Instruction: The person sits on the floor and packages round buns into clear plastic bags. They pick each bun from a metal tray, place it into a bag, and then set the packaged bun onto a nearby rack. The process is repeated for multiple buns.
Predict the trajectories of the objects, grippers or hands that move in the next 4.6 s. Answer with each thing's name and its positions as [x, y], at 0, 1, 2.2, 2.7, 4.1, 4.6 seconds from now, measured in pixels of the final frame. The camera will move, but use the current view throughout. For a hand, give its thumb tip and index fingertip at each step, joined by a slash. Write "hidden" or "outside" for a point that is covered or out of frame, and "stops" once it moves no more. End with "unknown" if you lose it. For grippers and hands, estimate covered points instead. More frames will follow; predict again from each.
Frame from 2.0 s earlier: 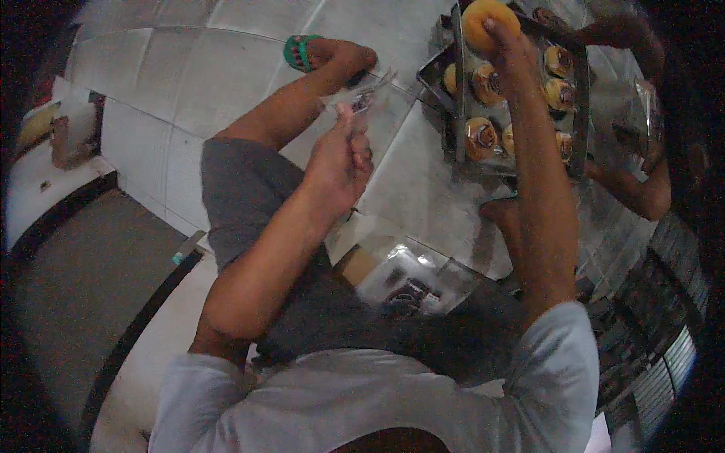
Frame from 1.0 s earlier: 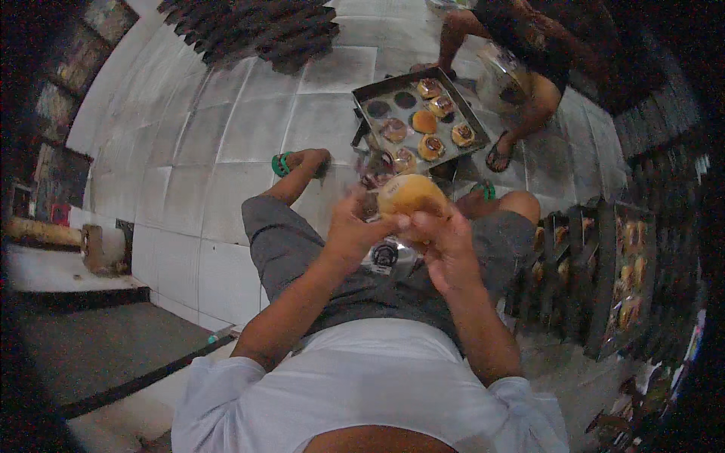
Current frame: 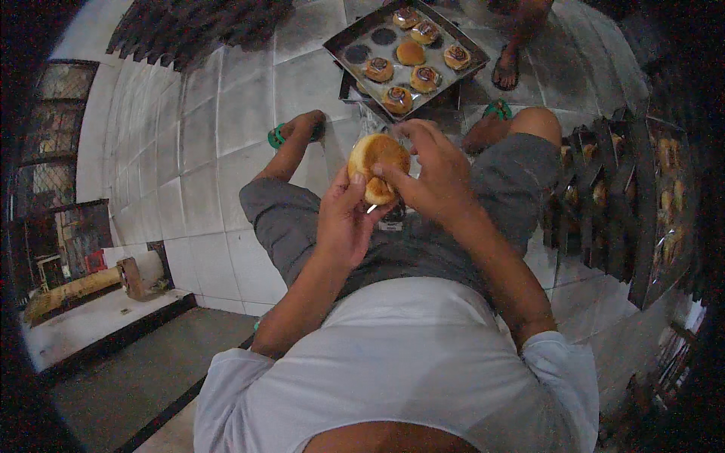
round golden bun: [378, 166] [390, 177] [398, 158] [393, 149] [481, 216] [481, 219]
clear printed plastic bag: [378, 149] [392, 183] [393, 178] [387, 163] [482, 203] [480, 220]
left hand: [359, 172]/[370, 154] [381, 199]/[375, 210] [361, 157]/[403, 149] [305, 149]/[404, 120] [452, 171]/[451, 171] [438, 231]/[434, 230]
right hand: [393, 152]/[399, 139] [419, 169]/[426, 167] [402, 181]/[410, 118] [379, 243]/[387, 224] [523, 192]/[523, 205] [506, 240]/[506, 242]

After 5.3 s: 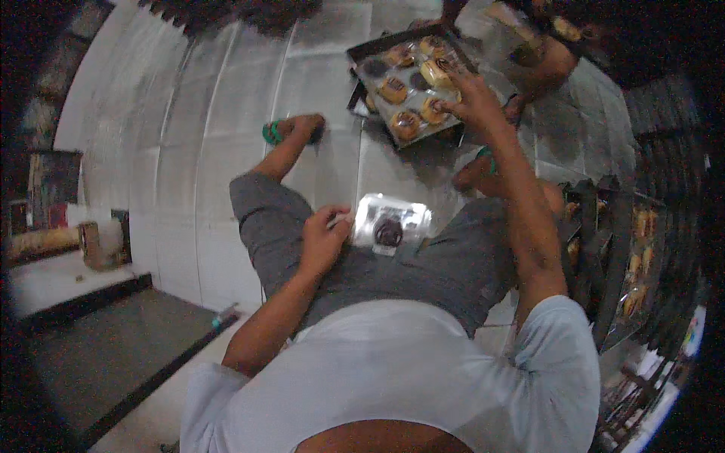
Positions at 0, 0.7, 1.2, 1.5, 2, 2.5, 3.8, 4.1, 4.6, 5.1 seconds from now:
round golden bun: [436, 75] [427, 73] [421, 64] [435, 47] [679, 231] [655, 268] [655, 268] hidden hidden hidden
clear printed plastic bag: [436, 75] [427, 73] [421, 64] [435, 47] [679, 231] [655, 268] [655, 268] hidden hidden hidden
metal tray of wrapped buns: [415, 83] [421, 83] [418, 73] [434, 71] [666, 237] [655, 263] stops
stack of clear plastic bags: [391, 225] [390, 228] [387, 229] [380, 222] [385, 221] [376, 216] [379, 220] [367, 223] [380, 223] [419, 150]
left hand: [351, 219]/[347, 214] [370, 216]/[349, 203] [356, 192]/[364, 204] [336, 189]/[345, 193] [365, 202]/[350, 208] [355, 207]/[338, 209] [360, 218]/[352, 210] [356, 230]/[351, 207] [376, 233]/[372, 206] [409, 189]/[406, 163]
right hand: [442, 93]/[449, 74] [418, 127]/[420, 138] [437, 134]/[432, 138] [515, 199]/[507, 197] [624, 327]/[618, 311] [621, 289]/[611, 283] [580, 186]/[608, 197] [494, 138]/[513, 119] [392, 231]/[394, 215] [464, 190]/[469, 166]

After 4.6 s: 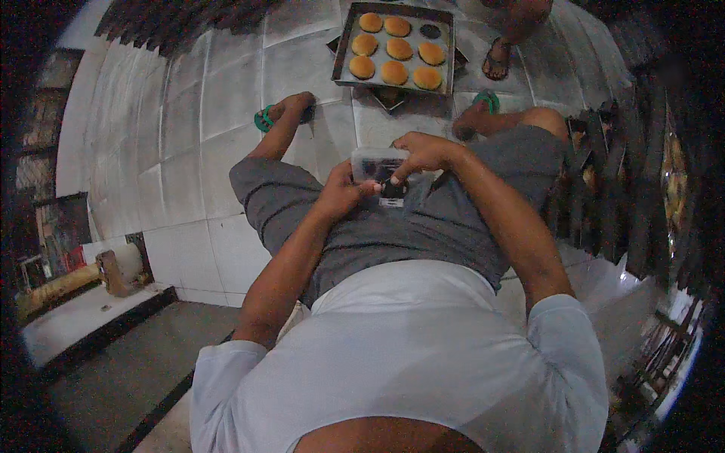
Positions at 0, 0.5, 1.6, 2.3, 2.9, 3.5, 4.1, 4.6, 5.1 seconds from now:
stack of clear plastic bags: [383, 176] [398, 85] [413, 133] [397, 186] stops
round golden bun: [426, 78] [426, 78] [426, 78] [426, 78] [426, 78] [438, 84] [387, 123] [391, 121] [358, 152]
clear printed plastic bag: hidden hidden hidden hidden [375, 123] [334, 110] [311, 127] [333, 88] [355, 135]
left hand: [380, 187]/[372, 162] [393, 120]/[390, 102] [396, 248]/[372, 220] [387, 208]/[382, 193] [408, 174]/[403, 176] [335, 113]/[335, 119] [299, 107]/[315, 116] [346, 110]/[352, 99] [321, 137]/[345, 124]
right hand: [396, 182]/[397, 168] [453, 116]/[457, 97] [439, 127]/[434, 123] [399, 148]/[400, 139] [405, 114]/[403, 113] [430, 77]/[440, 83] [388, 120]/[394, 113] [396, 125]/[393, 108] [385, 155]/[388, 118]

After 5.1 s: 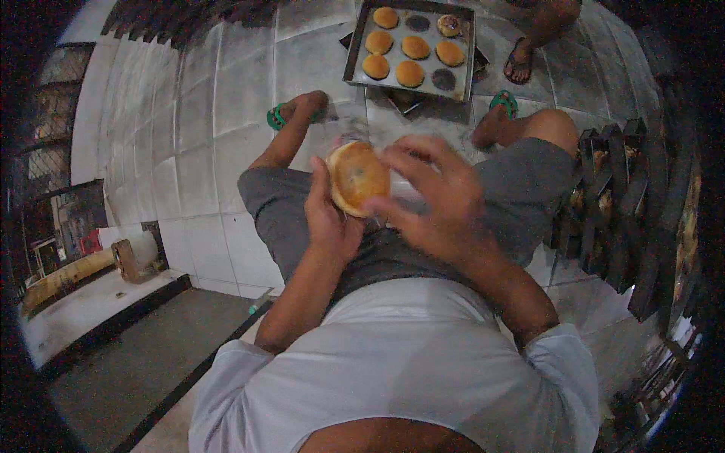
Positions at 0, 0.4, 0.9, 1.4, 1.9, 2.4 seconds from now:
round golden bun: [358, 178] [408, 168] [436, 154] [431, 152] [497, 215] [504, 207]
clear printed plastic bag: [353, 162] [409, 178] [426, 171] [431, 170] [505, 205] [510, 197]
left hand: [320, 160]/[348, 141] [395, 179]/[401, 185] [364, 123]/[450, 130] [390, 131]/[447, 132] [489, 174]/[486, 170] [481, 153]/[478, 156]
right hand: [381, 191]/[386, 151] [437, 148]/[439, 141] [428, 237]/[428, 219] [477, 279]/[486, 226] [543, 210]/[537, 205] [553, 190]/[546, 194]

